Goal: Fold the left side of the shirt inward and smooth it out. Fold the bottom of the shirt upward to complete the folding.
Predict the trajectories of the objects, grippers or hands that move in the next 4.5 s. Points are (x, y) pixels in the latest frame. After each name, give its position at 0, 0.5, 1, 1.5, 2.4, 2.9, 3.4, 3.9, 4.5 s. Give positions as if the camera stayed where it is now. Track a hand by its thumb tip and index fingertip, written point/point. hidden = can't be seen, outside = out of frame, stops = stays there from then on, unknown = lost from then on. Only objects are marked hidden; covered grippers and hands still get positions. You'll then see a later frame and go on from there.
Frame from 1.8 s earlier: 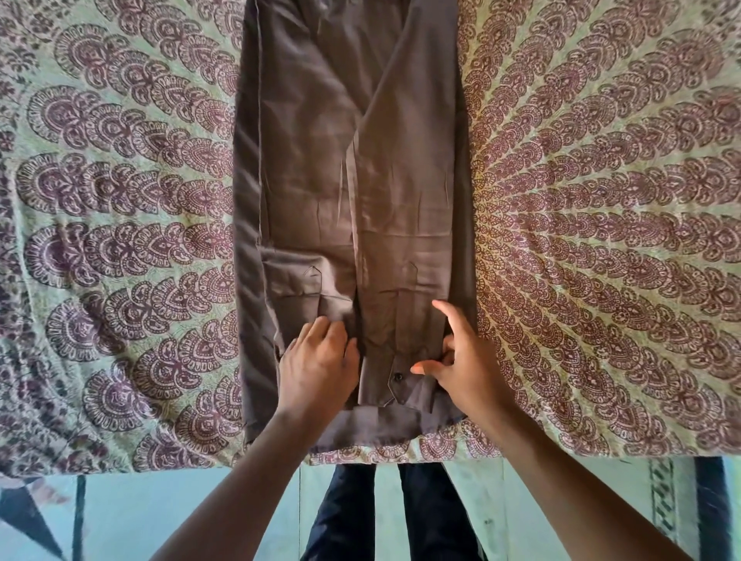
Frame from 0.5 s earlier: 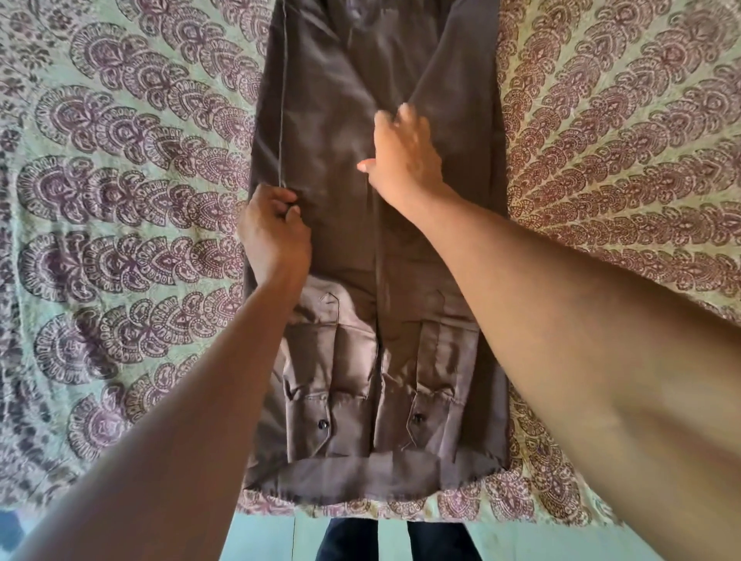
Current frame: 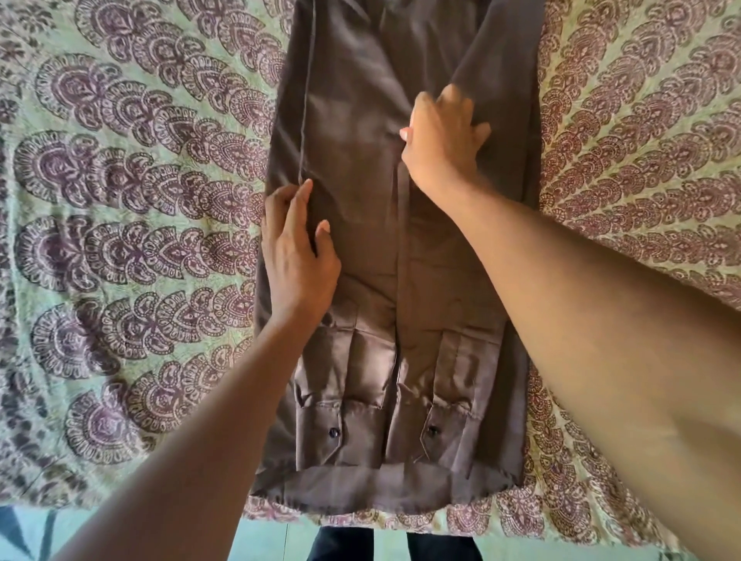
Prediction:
brown button-up shirt: (399, 231) (397, 238) (401, 245) (401, 245) (404, 233) (419, 151) (413, 125) (412, 105) (408, 112)
left hand: (321, 224)/(306, 185) (352, 370)/(331, 308) (374, 420)/(377, 355) (378, 427)/(377, 363) (237, 432)/(307, 390) (316, 293)/(325, 287) (285, 179)/(293, 194) (396, 225)/(390, 172) (397, 223)/(384, 160)
right hand: (412, 132)/(418, 119) (365, 248)/(371, 195) (393, 415)/(406, 356) (398, 439)/(406, 374) (548, 424)/(474, 401) (506, 325)/(504, 308) (516, 159)/(540, 190) (421, 239)/(431, 190) (458, 211)/(479, 158)

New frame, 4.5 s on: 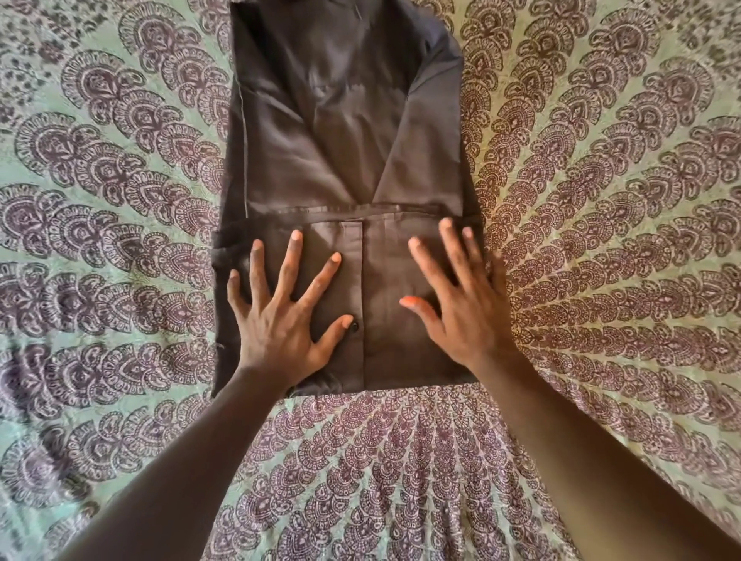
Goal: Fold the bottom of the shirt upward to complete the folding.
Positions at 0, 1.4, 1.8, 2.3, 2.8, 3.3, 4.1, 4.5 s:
brown button-up shirt: (350, 202) (345, 215) (344, 208) (348, 211) (345, 209) (347, 204) (347, 103) (349, 97)
left hand: (348, 317)/(330, 256) (363, 239)/(349, 192) (362, 239)/(350, 191) (363, 239)/(351, 192) (315, 291)/(310, 238) (251, 415)/(263, 369) (197, 46)/outside (300, 35)/outside
right hand: (406, 297)/(422, 242) (444, 3)/outside (373, 96)/(408, 45) (377, 98)/(416, 52) (397, 270)/(414, 229) (415, 375)/(432, 315) (474, 5)/outside outside

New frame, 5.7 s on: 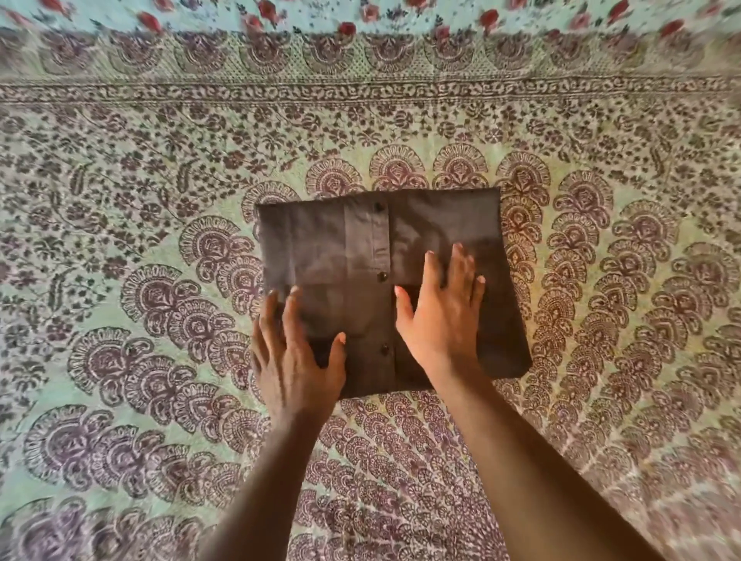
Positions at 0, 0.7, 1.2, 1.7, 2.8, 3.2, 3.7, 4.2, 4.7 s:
brown button-up shirt: (391, 289) (397, 299) (219, 490) outside outside outside outside stops
left hand: (341, 335)/(290, 294) (302, 398)/(319, 379) (50, 538)/(144, 496) outside outside outside outside outside outside
right hand: (401, 291)/(428, 255) (322, 304)/(330, 280) outside/(117, 554) outside outside outside outside outside outside

